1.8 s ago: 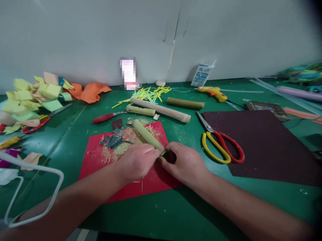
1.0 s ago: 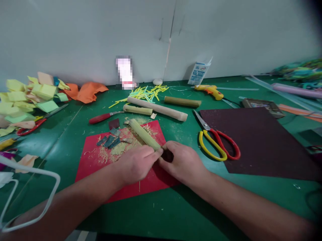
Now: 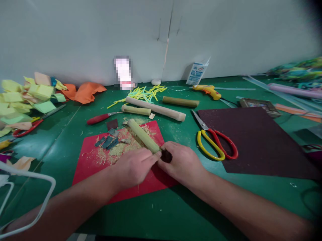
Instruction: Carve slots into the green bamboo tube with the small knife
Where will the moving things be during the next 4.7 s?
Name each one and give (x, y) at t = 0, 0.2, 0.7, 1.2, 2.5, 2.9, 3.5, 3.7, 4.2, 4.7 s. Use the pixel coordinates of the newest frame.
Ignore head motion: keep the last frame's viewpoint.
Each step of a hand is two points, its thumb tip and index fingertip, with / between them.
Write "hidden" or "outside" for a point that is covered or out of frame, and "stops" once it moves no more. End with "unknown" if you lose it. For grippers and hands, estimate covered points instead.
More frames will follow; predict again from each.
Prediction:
small blue-gray blade: (159, 153) (158, 152) (157, 153) (158, 151) (147, 134) (146, 135) (140, 130) (138, 128) (133, 125) (154, 147)
left hand: (151, 157)/(158, 150) (149, 155)/(157, 148) (149, 157)/(158, 149) (150, 157)/(157, 149) (141, 141)/(146, 135) (138, 136)/(143, 131) (141, 142)/(147, 137) (140, 139)/(145, 134) (133, 133)/(138, 128) (143, 146)/(150, 141)

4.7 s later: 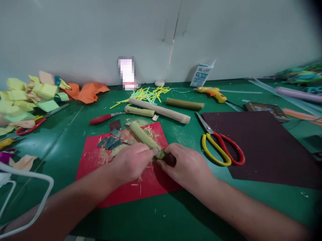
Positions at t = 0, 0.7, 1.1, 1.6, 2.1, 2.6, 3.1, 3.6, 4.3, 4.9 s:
small blue-gray blade: (158, 149) (158, 150) (153, 140) (155, 146) (158, 152) (137, 124) (158, 154) stops
left hand: (146, 149)/(154, 143) (145, 149)/(153, 143) (147, 146)/(153, 142) (142, 139)/(145, 134) (147, 151)/(154, 145) (139, 138)/(143, 132) (148, 153)/(155, 147) (141, 140)/(145, 134) (150, 156)/(158, 150) (141, 139)/(145, 133)

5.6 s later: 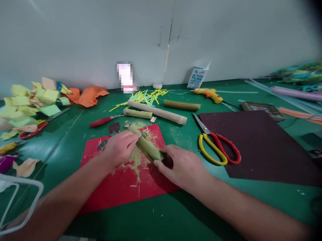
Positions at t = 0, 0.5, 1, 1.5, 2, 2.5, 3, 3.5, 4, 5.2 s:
green bamboo tube with a slot: (148, 147) (148, 146) (148, 145) (146, 146) (145, 133) (148, 130) (158, 130) (170, 120) (164, 125) (133, 159)
small blue-gray blade: (148, 146) (133, 130) (132, 127) (127, 125) (124, 114) (127, 123) (128, 125) stops
left hand: (138, 141)/(143, 137) (131, 135)/(135, 131) (130, 133)/(135, 129) (125, 128)/(129, 126) (117, 126)/(123, 119) (120, 130)/(125, 125) (122, 131)/(127, 125) (122, 130)/(129, 125) (124, 131)/(130, 126) (123, 128)/(128, 124)
right hand: (158, 160)/(163, 159) (161, 159)/(166, 158) (160, 160)/(165, 154) (158, 159)/(163, 156) (160, 154)/(161, 150) (160, 150)/(160, 144) (159, 151)/(160, 141) (163, 144)/(164, 138) (163, 144)/(162, 139) (147, 175)/(143, 166)

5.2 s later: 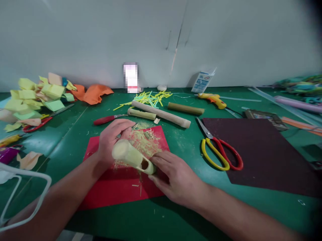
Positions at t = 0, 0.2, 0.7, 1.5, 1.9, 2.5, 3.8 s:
green bamboo tube with a slot: (137, 159) (137, 158) (143, 152) (156, 133) (154, 143) stops
small blue-gray blade: (135, 125) (135, 125) (136, 125) (133, 124) (136, 126) (143, 134) (138, 127)
left hand: (130, 127)/(135, 124) (130, 127)/(135, 125) (130, 129)/(135, 125) (128, 127)/(134, 122) (131, 128)/(137, 123) (140, 137)/(144, 134) (140, 136)/(143, 133)
right hand: (152, 175)/(147, 166) (152, 175)/(148, 167) (154, 169)/(152, 165) (166, 153)/(166, 148) (167, 158)/(173, 158) (164, 160)/(170, 160) (164, 160)/(169, 160)

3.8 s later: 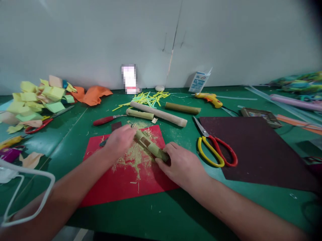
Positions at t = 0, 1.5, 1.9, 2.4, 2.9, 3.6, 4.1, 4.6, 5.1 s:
small blue-gray blade: (135, 127) (140, 134) (137, 129) (137, 128) (136, 128) (133, 128) (133, 127) (135, 131) (133, 133)
left hand: (137, 135)/(140, 133) (137, 135)/(141, 134) (138, 136)/(142, 134) (136, 135)/(141, 133) (136, 135)/(141, 133) (131, 127)/(135, 125) (131, 127)/(136, 126) (136, 133)/(136, 133) (134, 134)/(137, 128)

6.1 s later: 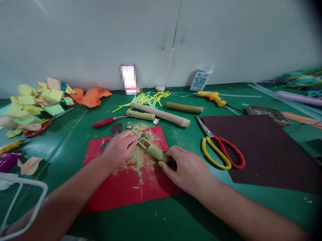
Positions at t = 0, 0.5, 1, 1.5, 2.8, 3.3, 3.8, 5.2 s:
small blue-gray blade: (142, 135) (137, 133) (136, 130) (137, 130) (139, 131) (151, 140) (154, 142) (158, 148)
left hand: (137, 141)/(143, 136) (135, 138)/(140, 133) (133, 135)/(137, 132) (135, 136)/(137, 136) (139, 138)/(142, 138) (146, 145)/(150, 142) (151, 151)/(154, 151) (153, 154)/(157, 151)

